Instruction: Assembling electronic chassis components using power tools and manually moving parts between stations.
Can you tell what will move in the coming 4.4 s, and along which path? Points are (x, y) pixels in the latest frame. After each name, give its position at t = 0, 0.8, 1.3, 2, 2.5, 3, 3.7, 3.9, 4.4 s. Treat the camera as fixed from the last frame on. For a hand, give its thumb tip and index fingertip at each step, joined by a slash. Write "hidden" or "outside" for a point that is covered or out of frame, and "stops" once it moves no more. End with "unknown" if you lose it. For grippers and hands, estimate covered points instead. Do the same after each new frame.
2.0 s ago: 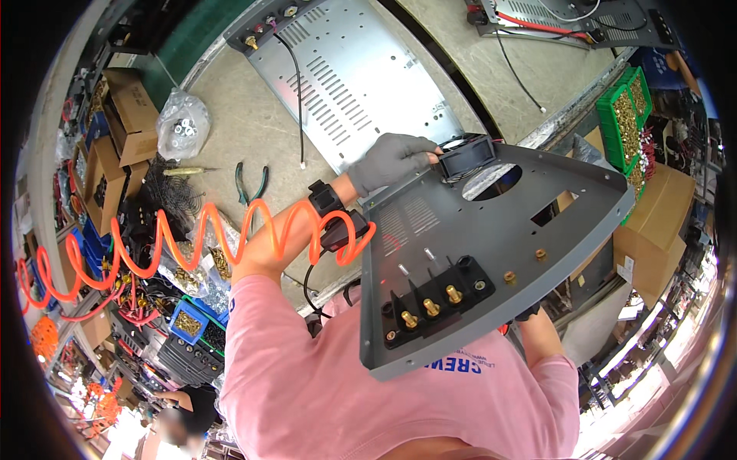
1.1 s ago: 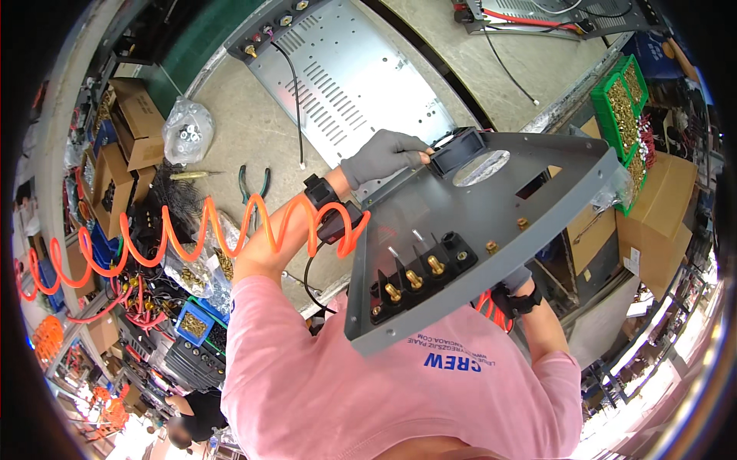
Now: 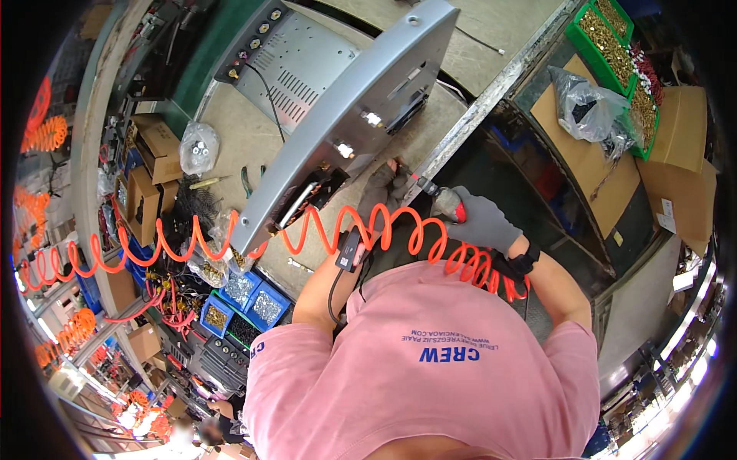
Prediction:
red and gray pneumatic screwdriver: (443, 200) (440, 188) (430, 175) (430, 174) (429, 172) (426, 169) (441, 197) (446, 197) (458, 197)
black square cooling fan: (407, 113) (407, 113) (394, 115) (398, 116) (396, 115) (392, 108) stops
left hand: (390, 163)/(401, 165) (378, 167)/(389, 167) (303, 183)/(310, 191) (269, 225)/(275, 231) (311, 183)/(317, 189) (301, 191)/(307, 194) (388, 164)/(396, 167) (392, 160)/(405, 173) (410, 159)/(418, 158)
right hand: (448, 226)/(454, 195) (441, 214)/(448, 187) (432, 199)/(441, 173) (433, 197)/(439, 176) (432, 194)/(437, 171) (430, 192)/(436, 169) (447, 224)/(449, 196) (451, 224)/(452, 195) (462, 224)/(463, 195)

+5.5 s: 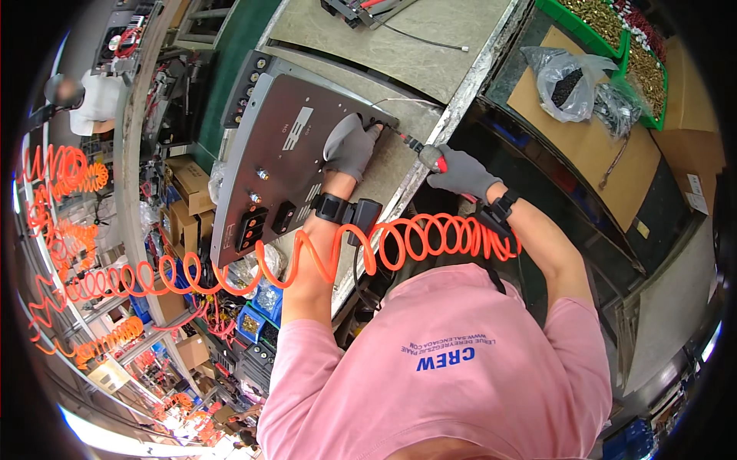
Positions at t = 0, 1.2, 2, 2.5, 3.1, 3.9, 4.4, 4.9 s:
red and gray pneumatic screwdriver: (430, 156) (431, 155) (424, 151) (426, 150) (426, 151) (449, 188) (424, 214) (374, 236)
left hand: (384, 125)/(361, 129) (387, 128)/(363, 131) (389, 125)/(367, 130) (388, 120)/(371, 125) (387, 119)/(373, 122) (381, 162)/(388, 152) (360, 201)/(364, 186) (316, 230)/(323, 218)
right hand: (433, 180)/(438, 157) (435, 179)/(439, 148) (427, 176)/(434, 141) (428, 175)/(435, 139) (429, 177)/(437, 145) (451, 222)/(458, 188) (434, 244)/(432, 205) (384, 264)/(375, 222)

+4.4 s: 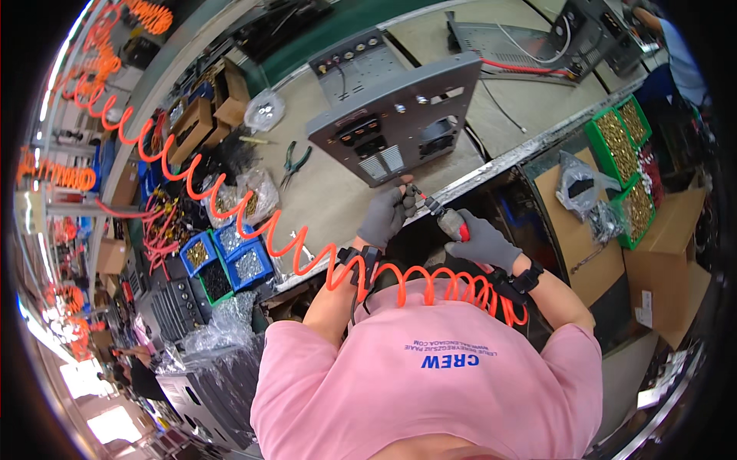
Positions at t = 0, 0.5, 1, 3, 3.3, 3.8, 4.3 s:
red and gray pneumatic screwdriver: (450, 222) (402, 219) (375, 215) (420, 224) (438, 229) (452, 225) (489, 186)
round wire fan guard: hidden hidden hidden (351, 182) (377, 181) (390, 176) (437, 152)
left hand: (403, 187)/(410, 179) (348, 191)/(359, 185) (321, 188)/(335, 188) (327, 199)/(331, 195) (356, 196)/(357, 195) (370, 196)/(370, 189) (437, 168)/(430, 166)
right hand: (450, 247)/(456, 220) (403, 245)/(405, 210) (377, 240)/(378, 208) (405, 256)/(425, 216) (424, 259)/(442, 223) (437, 254)/(457, 217) (474, 205)/(491, 183)

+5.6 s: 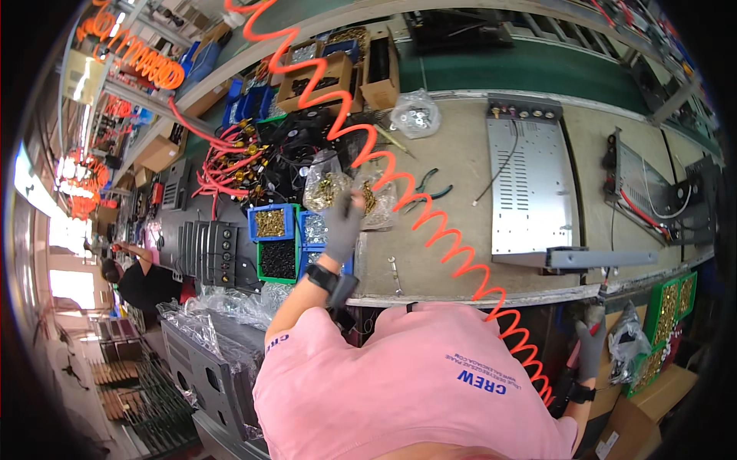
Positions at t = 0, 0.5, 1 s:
black square cooling fan: hidden (313, 119) (292, 116)
left hand: (361, 199)/(360, 194) (321, 126)/(309, 119) (285, 114)/(285, 116)

